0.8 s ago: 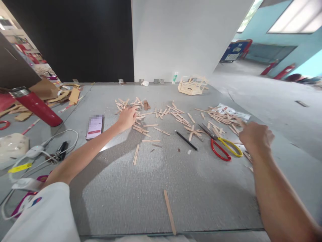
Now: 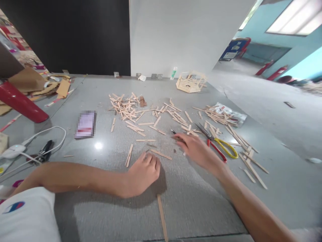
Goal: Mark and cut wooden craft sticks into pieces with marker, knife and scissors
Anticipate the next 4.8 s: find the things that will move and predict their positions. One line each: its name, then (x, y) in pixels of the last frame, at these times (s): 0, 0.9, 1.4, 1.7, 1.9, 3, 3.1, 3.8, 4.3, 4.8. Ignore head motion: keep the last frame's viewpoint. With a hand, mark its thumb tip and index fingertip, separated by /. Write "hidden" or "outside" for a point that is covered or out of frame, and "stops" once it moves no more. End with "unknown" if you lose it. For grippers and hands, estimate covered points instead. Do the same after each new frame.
black marker pen: (175, 133) (184, 144) (183, 150) (182, 150) (182, 150) (174, 147) (174, 147) (173, 147) (173, 147) (189, 137)
left hand: (150, 166)/(155, 160) (159, 170)/(156, 163) (161, 172)/(157, 161) (161, 171)/(157, 161) (161, 171)/(157, 160) (158, 171)/(158, 165) (157, 170)/(158, 163) (161, 172)/(157, 162) (160, 172)/(157, 162) (163, 177)/(156, 173)
right hand: (179, 142)/(174, 140) (177, 136)/(176, 137) (161, 148)/(170, 155) (161, 149)/(167, 155) (161, 147)/(168, 154) (157, 148)/(166, 158) (157, 148)/(166, 158) (156, 148)/(166, 158) (156, 148)/(166, 158) (172, 134)/(180, 144)

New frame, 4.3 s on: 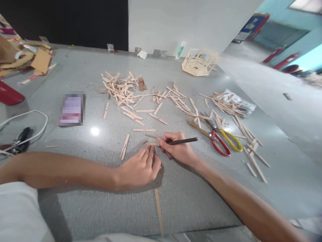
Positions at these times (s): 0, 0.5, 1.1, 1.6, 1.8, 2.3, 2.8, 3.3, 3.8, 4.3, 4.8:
black marker pen: (180, 141) (202, 131) (181, 145) (182, 147) (181, 146) stops
left hand: (159, 164)/(156, 154) (161, 171)/(154, 165) (161, 166)/(154, 150) stops
right hand: (155, 139)/(166, 150) (176, 123)/(183, 135) (155, 140)/(165, 150) stops

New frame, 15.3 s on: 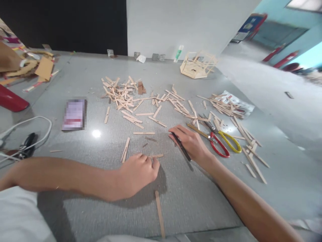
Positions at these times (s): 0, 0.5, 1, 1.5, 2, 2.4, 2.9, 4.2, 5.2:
black marker pen: (181, 147) (166, 141) stops
gold utility knife: (198, 130) (198, 130) (194, 123) (173, 140) (164, 151) (161, 150) (161, 150) (158, 150) (158, 150)
wooden craft stick: (155, 157) (156, 156) (151, 143) (158, 149) stops
left hand: (142, 165)/(152, 160) (135, 163)/(139, 165) (149, 152)/(144, 156) (151, 146)/(148, 147) (148, 160)/(152, 144) (149, 164)/(152, 148) (149, 163)/(152, 147) (151, 166)/(153, 150) (150, 165)/(151, 153)
right hand: (171, 134)/(167, 135) (178, 134)/(166, 130) (197, 128)/(192, 126) (174, 140)/(172, 144) (174, 151)/(163, 145) (177, 155)/(162, 147) (176, 155)/(162, 148) (172, 153)/(165, 154) (174, 155)/(165, 152)

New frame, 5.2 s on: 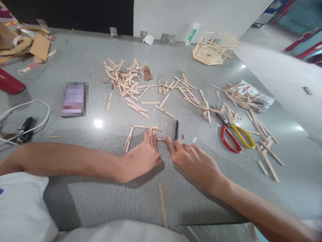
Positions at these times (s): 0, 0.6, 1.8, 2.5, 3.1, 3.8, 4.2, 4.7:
gold utility knife: (164, 141) (169, 143) (178, 146) (178, 145) (180, 145) (165, 140) (166, 140) (174, 133)
wooden craft stick: (160, 139) (160, 140) (161, 138) (161, 138) (162, 138) (161, 139) (161, 139) (167, 130)
left hand: (153, 156)/(155, 144) (153, 153)/(157, 139) (157, 154)/(159, 137) (158, 154)/(159, 137) (155, 155)/(159, 139) (153, 153)/(158, 139) (152, 147)/(158, 137) (172, 132)/(167, 136)
right hand: (181, 147)/(171, 143) (180, 145)/(170, 144) (179, 147)/(165, 138) (180, 147)/(166, 138) (178, 145)/(168, 140) (178, 146)/(169, 141) (179, 145)/(167, 139) (176, 136)/(169, 134)

